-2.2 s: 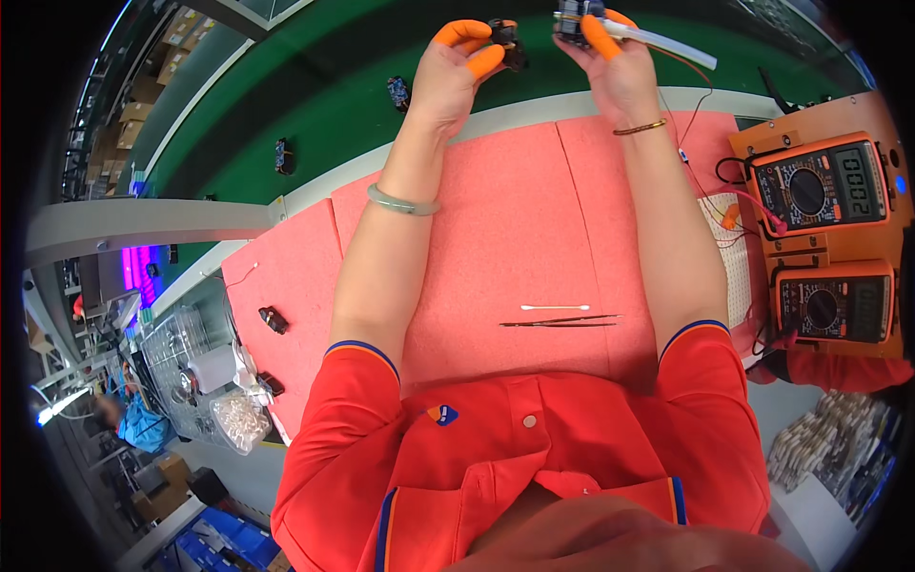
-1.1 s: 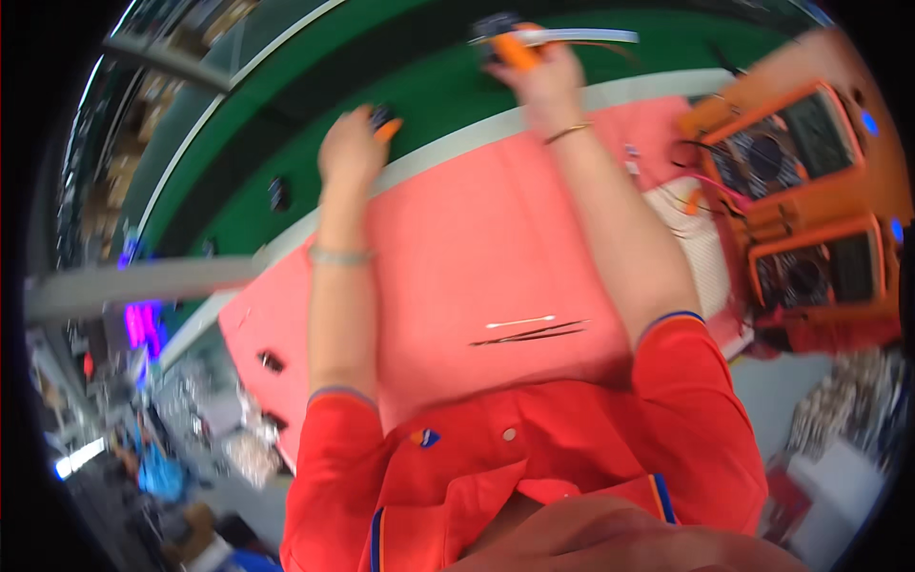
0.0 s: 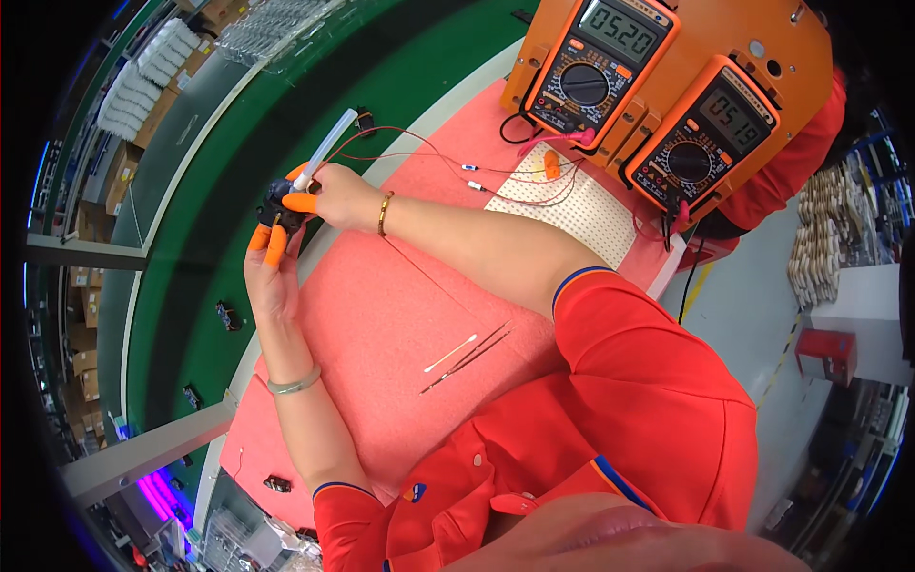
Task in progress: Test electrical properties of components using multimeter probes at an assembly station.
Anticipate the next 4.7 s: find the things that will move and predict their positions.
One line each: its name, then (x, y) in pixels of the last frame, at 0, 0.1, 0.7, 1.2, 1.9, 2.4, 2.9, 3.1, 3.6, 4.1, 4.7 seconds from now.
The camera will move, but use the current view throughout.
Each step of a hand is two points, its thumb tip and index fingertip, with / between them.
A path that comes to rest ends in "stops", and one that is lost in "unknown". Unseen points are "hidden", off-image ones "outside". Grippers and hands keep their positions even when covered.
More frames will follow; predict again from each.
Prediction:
dark test connector with translucent tube and wires: (283, 193) (288, 183) (309, 148) (324, 129) (300, 155) (287, 187) (292, 173) (282, 198) (312, 148) (320, 144) (302, 157)
small black electronic component: (277, 216) (274, 211) (250, 229) (266, 195) (328, 130) (385, 84) stops
small black electronic component: (227, 315) (227, 315) (227, 315) (227, 315) (229, 258) (263, 232) (233, 250) (240, 261) (204, 283) (240, 237) (269, 195)
small black electronic component: (192, 396) (192, 396) (192, 396) (192, 396) (192, 396) (192, 396) (192, 396) (192, 396) (192, 396) (192, 396) (214, 334)
left hand: (274, 228)/(275, 210) (278, 225)/(279, 209) (266, 225)/(257, 205) (268, 198)/(269, 178) (252, 263)/(234, 251) (275, 232)/(273, 214) (270, 225)/(270, 209) (276, 224)/(274, 210) (255, 228)/(248, 209) (272, 203)/(276, 192) (211, 352)/(212, 326)
right hand: (289, 204)/(286, 192) (298, 191)/(295, 181) (312, 155)/(310, 135) (334, 124)/(328, 117) (305, 172)/(304, 150) (292, 206)/(289, 178) (291, 177)/(285, 166) (293, 205)/(287, 186) (315, 145)/(308, 128) (322, 135)/(317, 124) (299, 170)/(299, 143)

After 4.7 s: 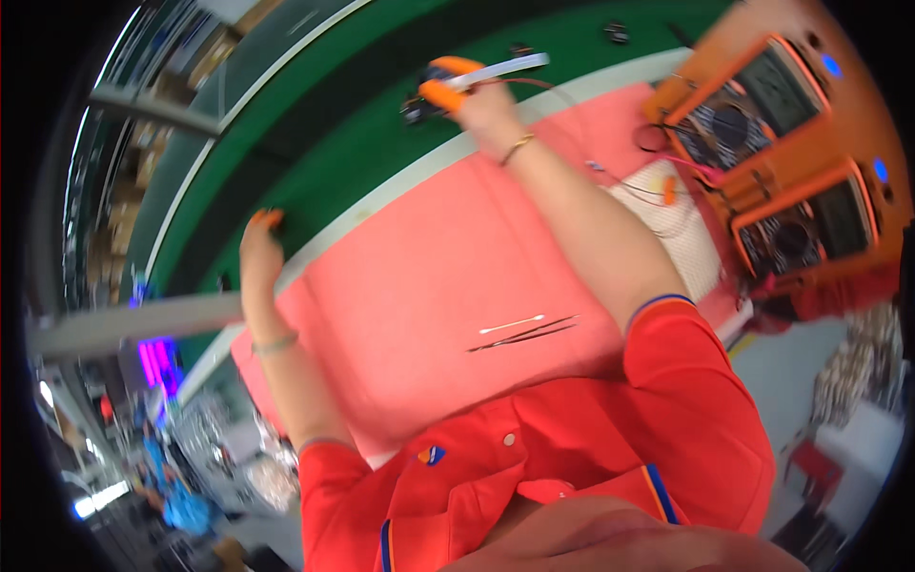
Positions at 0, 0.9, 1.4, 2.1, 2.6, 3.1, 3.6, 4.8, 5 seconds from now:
dark test connector with translucent tube and wires: (435, 82) (432, 92) (431, 106) (415, 112) (449, 81) (471, 68) (431, 91) (436, 88) (420, 107)
small black electronic component: (274, 222) (403, 118) (346, 166) (348, 163) (296, 194) (395, 129) hidden hidden hidden
small black electronic component: (224, 282) (224, 282) (224, 282) (224, 282) (224, 282) (224, 282) (257, 242) (381, 133) (389, 127)
left hand: (264, 238)/(275, 214) (392, 130)/(396, 113) (395, 131)/(405, 117) (396, 130)/(397, 120) (384, 134)/(373, 107) (429, 102)/(416, 90) (264, 249)/(249, 237) (395, 130)/(399, 118) (405, 131)/(405, 119)
right hand: (428, 93)/(435, 67) (433, 97)/(432, 78) (433, 96)/(433, 88) (420, 111)/(418, 101) (461, 73)/(458, 64) (479, 63)/(475, 57) (442, 83)/(441, 75) (435, 86)/(434, 82) (420, 105)/(420, 94)

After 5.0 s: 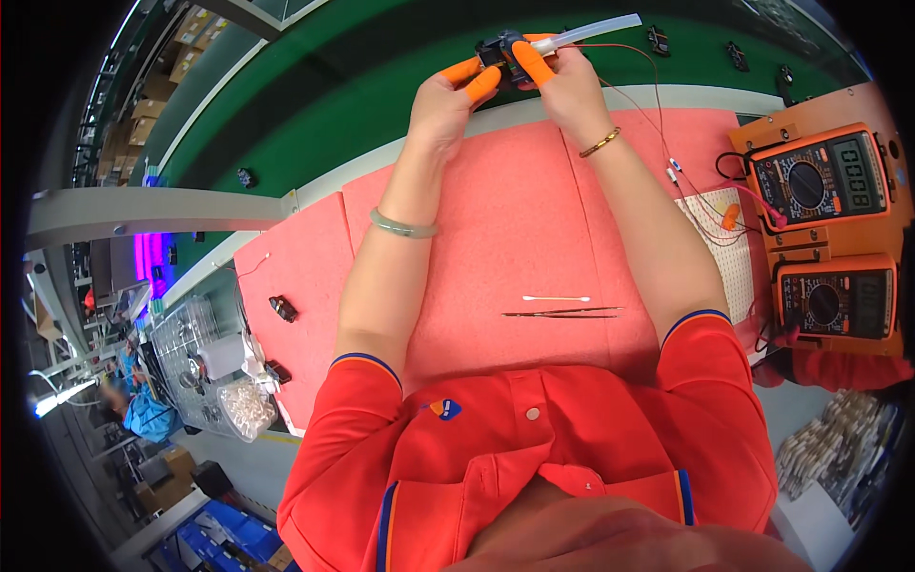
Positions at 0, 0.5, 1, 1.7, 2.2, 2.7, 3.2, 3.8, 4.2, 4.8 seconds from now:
dark test connector with translucent tube and wires: (515, 54) (555, 40) (545, 50) (567, 50) (542, 59) (523, 53) (494, 54) (510, 44) (506, 47) (522, 51)
small black electronic component: (493, 60) (483, 50) (494, 55) (630, 42) stops
small black electronic component: (246, 177) (246, 177) (246, 177) (266, 155) (283, 139) (571, 75) (559, 77) (591, 78) (590, 80) (461, 73)
left hand: (493, 74)/(492, 62) (475, 59)/(476, 39) (481, 52)/(483, 41) (310, 155)/(296, 140) (378, 86)/(363, 71) (473, 76)/(484, 66) (456, 82)/(467, 68) (471, 83)/(478, 61) (467, 81)/(480, 59) (459, 70)/(470, 61)
right hand: (518, 52)/(518, 42) (565, 37)/(563, 28) (560, 39)/(553, 39) (570, 41)/(556, 34) (564, 40)/(548, 42) (532, 48)/(535, 47) (501, 68)/(509, 60) (511, 56)/(514, 48) (515, 54)/(514, 50) (526, 49)/(515, 46)

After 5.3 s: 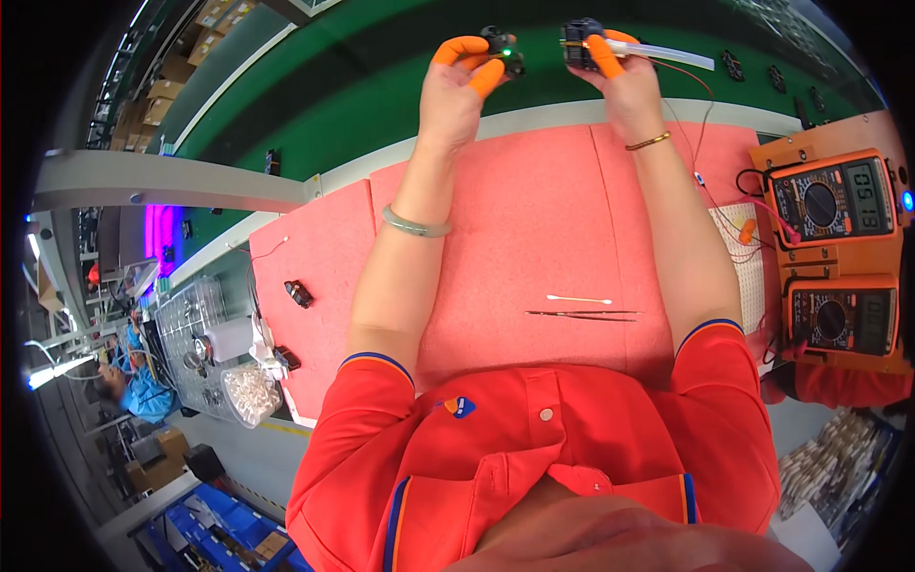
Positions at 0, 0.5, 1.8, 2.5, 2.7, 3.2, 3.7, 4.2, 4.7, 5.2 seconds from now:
dark test connector with translucent tube and wires: (582, 43) (589, 44) (559, 47) (538, 61) (560, 51) (582, 48) (585, 53) (577, 55) (531, 68) (547, 106)
small black electronic component: (502, 51) (512, 45) hidden hidden hidden hidden hidden (652, 55) stops
small black electronic component: (272, 162) (272, 162) (592, 58) (587, 75) (547, 68) (510, 58) (509, 50) (508, 50) (561, 84) (535, 108)
left hand: (502, 65)/(488, 34) (498, 53)/(507, 33) (500, 68)/(505, 51) (522, 81)/(526, 65) (511, 75)/(516, 60) (501, 65)/(491, 41) (482, 58)/(488, 33) (487, 63)/(479, 44) (518, 84)/(503, 56) (478, 99)/(470, 72)
right hand: (596, 43)/(591, 33) (605, 43)/(599, 37) (570, 46)/(574, 40) (550, 61)/(548, 58) (567, 51)/(558, 46) (596, 42)/(585, 29) (601, 48)/(590, 37) (592, 47)/(578, 37) (546, 64)/(536, 55) (559, 82)/(564, 91)

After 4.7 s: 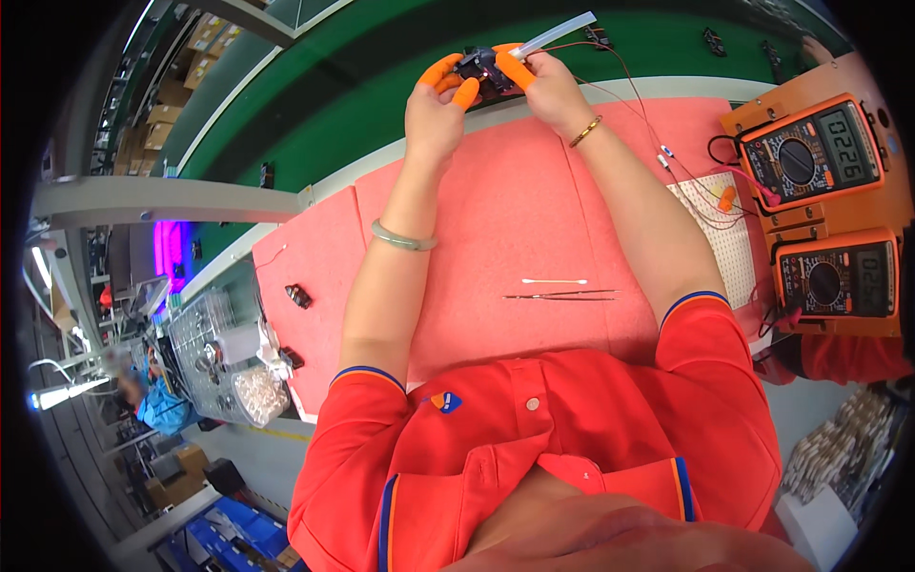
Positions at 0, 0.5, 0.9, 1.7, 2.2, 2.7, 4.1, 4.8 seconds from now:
dark test connector with translucent tube and wires: (488, 67) (505, 99) (525, 175) stops
small black electronic component: (473, 77) (449, 97) (484, 103) (592, 179) (600, 188) (597, 187) (644, 303) (637, 245)
sheet of small stickers: (722, 243) (722, 243) (722, 243) (698, 271) (699, 274) (692, 270) (691, 275) (709, 266)
left hand: (476, 84)/(462, 60) (441, 103)/(433, 79) (467, 90)/(465, 60) (580, 161)/(582, 118) (591, 173)/(592, 127) (591, 180)/(592, 135) (633, 309)/(662, 289) (630, 247)/(645, 212)
right hand: (499, 61)/(491, 54) (513, 76)/(523, 84) (557, 190)/(568, 183) (702, 279)/(697, 268) (701, 275)/(692, 260) (710, 281)/(706, 264) (709, 291)/(699, 279) (652, 257)/(667, 251)

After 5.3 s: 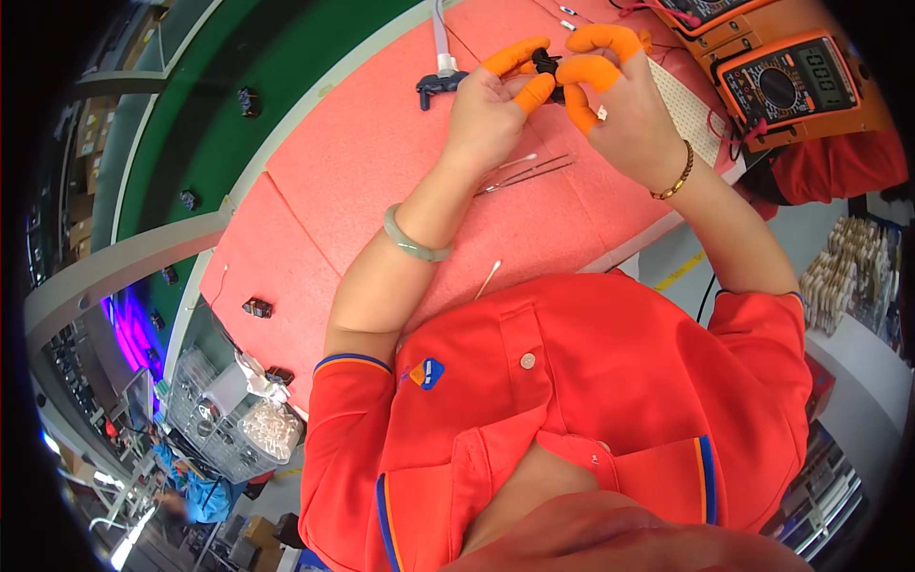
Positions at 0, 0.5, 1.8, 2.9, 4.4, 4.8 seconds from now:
dark test connector with translucent tube and wires: (442, 84) (442, 84) (464, 70) outside outside outside
small black electronic component: (550, 74) (543, 61) (253, 343) stops
small black electronic component: (247, 102) (247, 102) (247, 102) (291, 5) hidden hidden
small black electronic component: (187, 199) (187, 199) (187, 199) (187, 199) (289, 3) outside
right hand: (579, 88)/(568, 76) (582, 80)/(590, 72) (458, 44)/(480, 31) outside outside outside

